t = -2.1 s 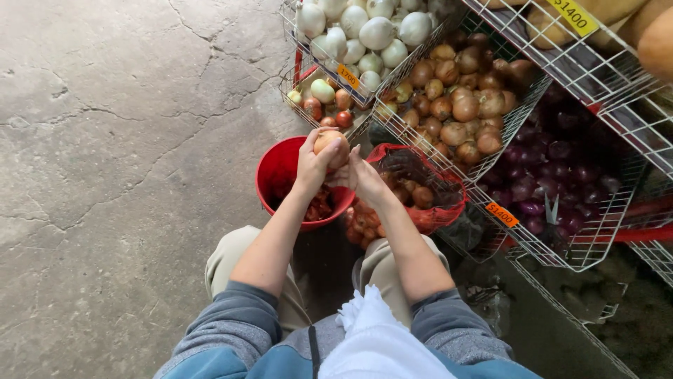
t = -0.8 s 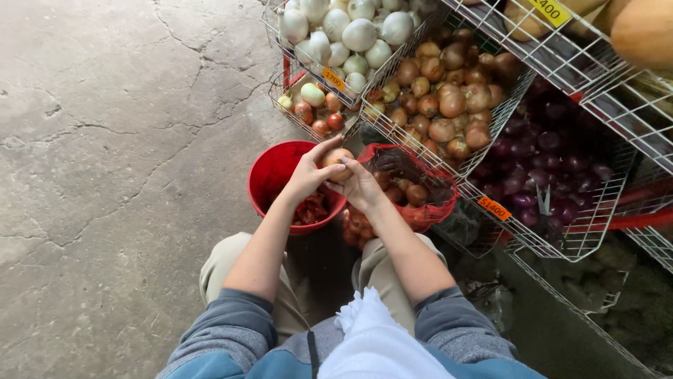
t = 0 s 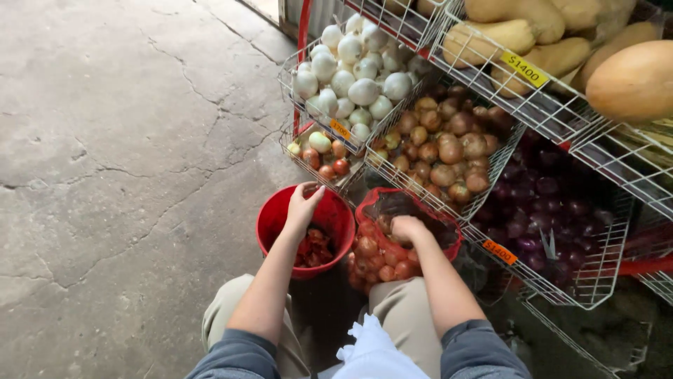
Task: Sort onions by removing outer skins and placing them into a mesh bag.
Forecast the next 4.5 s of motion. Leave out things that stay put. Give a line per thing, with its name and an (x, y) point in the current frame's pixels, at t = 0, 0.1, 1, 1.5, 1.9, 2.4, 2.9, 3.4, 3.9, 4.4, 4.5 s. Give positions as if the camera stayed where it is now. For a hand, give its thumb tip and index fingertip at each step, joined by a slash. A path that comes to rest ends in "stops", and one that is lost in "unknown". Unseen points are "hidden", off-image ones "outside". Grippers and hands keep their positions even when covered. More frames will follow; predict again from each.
brown onion: hidden hidden hidden (386, 219) (348, 179) (331, 188) (328, 189) (319, 193) (334, 194) (361, 183) (387, 157)
left hand: (322, 188)/(317, 182) (322, 188)/(316, 182) (333, 198)/(320, 186) (326, 185)/(321, 181) (316, 176)/(336, 173) (323, 181)/(329, 176) (337, 194)/(322, 164) (304, 177)/(311, 181) (277, 175)/(284, 179) (318, 195)/(299, 186) (317, 196)/(300, 186)
right hand: (392, 232)/(391, 229) (384, 227)/(389, 223) (366, 218)/(369, 218) (381, 224)/(390, 209) (340, 200)/(354, 166) (325, 211)/(336, 168) (332, 203)/(341, 168) (313, 208)/(324, 180) (335, 198)/(335, 178) (373, 176)/(361, 175) (397, 170)/(385, 163)

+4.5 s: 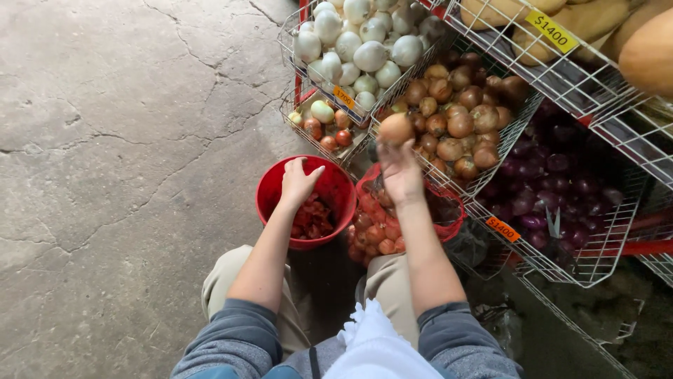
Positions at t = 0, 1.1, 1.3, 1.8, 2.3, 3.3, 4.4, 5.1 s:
brown onion: (395, 130) (434, 74) stops
small golden onion: hidden hidden hidden hidden (388, 177) (338, 178) hidden hidden
left hand: (322, 168)/(304, 158) (327, 176)/(309, 161) (327, 176)/(309, 161) (329, 178)/(312, 163) (330, 165)/(329, 161) (323, 165)/(322, 175) (320, 190)/(301, 187) (322, 195)/(304, 187)
right hand: (406, 142)/(393, 135) (384, 196)/(387, 191) (383, 193)/(388, 187) (387, 198)/(390, 188) (377, 189)/(397, 167) (345, 169)/(330, 180) (392, 212)/(394, 199) (401, 226)/(399, 202)

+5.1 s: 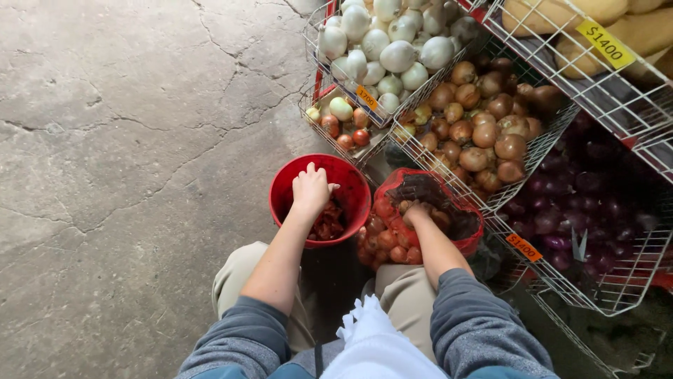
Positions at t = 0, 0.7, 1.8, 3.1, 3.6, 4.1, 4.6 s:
pale brown onion: hidden (406, 206) (361, 165) hidden hidden hidden hidden
reddish-brown onion: hidden hidden hidden hidden hidden (410, 182) (340, 165)
left hand: (337, 188)/(319, 179) (348, 175)/(335, 166) (351, 164)/(364, 147) (339, 173)/(320, 151) (338, 174)/(321, 153) (340, 159)/(334, 156) (321, 140)/(348, 148)
right hand: (411, 225)/(411, 201) (399, 212)/(407, 191) (373, 184)/(387, 145) (401, 224)/(406, 224) (402, 227)/(406, 219) (401, 196)/(422, 168) (345, 164)/(346, 155)

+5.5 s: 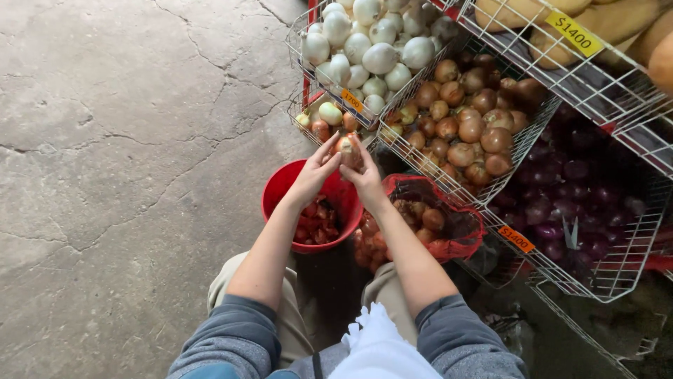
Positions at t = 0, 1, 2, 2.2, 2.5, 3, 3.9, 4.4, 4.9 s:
reddish-brown onion: (348, 152) (441, 108) (469, 94) stops
orange-brown onion: hidden hidden hidden hidden hidden hidden (332, 170) (343, 171) (346, 188)
left hand: (338, 156)/(337, 134) (334, 156)/(327, 147) (343, 169)/(331, 157) (344, 171)/(332, 159) (345, 173)/(333, 161) (343, 171)/(332, 162) (331, 156)/(336, 158) (326, 150)/(329, 158) (300, 146)/(295, 156)
right hand: (343, 170)/(352, 138) (429, 138)/(426, 123) (384, 211)/(383, 201) (386, 209)/(389, 208) (386, 208)/(389, 209) (395, 207)/(402, 205) (330, 189)/(344, 151) (336, 179)/(345, 152) (351, 176)/(344, 177)

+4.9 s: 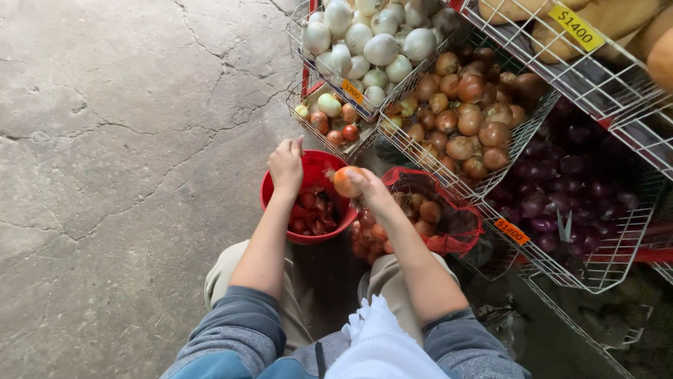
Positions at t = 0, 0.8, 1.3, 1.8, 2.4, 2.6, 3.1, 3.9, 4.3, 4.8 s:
red mesh bag of onions: (421, 216) (412, 222) (401, 227) (401, 227) (396, 222) (385, 217) (390, 199) (403, 210) (403, 209) (407, 204)
orange-brown onion: (349, 181) (448, 64) stops
left hand: (302, 139)/(297, 148) (332, 178)/(315, 158) (331, 176)/(314, 159) (331, 179)/(315, 161) (380, 204)/(364, 196) (397, 211)/(375, 208) (358, 167)/(357, 176) (365, 196)/(358, 189) stops
right hand: (354, 169)/(345, 170) (404, 216)/(405, 200) (436, 182)/(447, 172) (414, 246)/(421, 240) (404, 199)/(410, 208) (371, 170)/(374, 178) (402, 157)/(399, 152) (402, 216)/(401, 195) (400, 213)/(404, 185) (398, 196)/(406, 183)

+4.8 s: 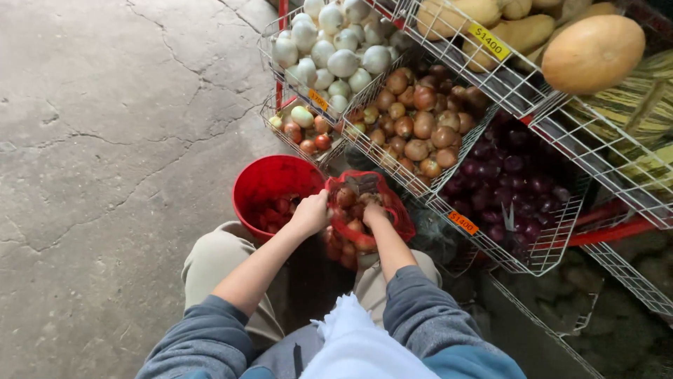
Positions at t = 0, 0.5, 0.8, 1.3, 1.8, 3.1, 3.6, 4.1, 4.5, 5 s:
large copper onion: hidden hidden (358, 205) (334, 160) (315, 174) (297, 204) (406, 105) (373, 98) stops
left hand: (330, 211)/(323, 202) (338, 213)/(331, 202) (338, 203)/(325, 198) (316, 172)/(340, 174) (310, 170)/(331, 175) (277, 180)/(287, 189) (304, 194)/(285, 179) (308, 202)/(295, 186) (309, 205)/(297, 188) (313, 201)/(305, 192)
right hand: (365, 213)/(372, 200) (357, 239)/(367, 213) (358, 231)/(368, 199) (337, 197)/(354, 162) (334, 175)/(329, 169) (290, 216)/(299, 205) (389, 181)/(393, 163) (359, 235)/(361, 225) (347, 230)/(372, 215) (354, 222)/(367, 218)

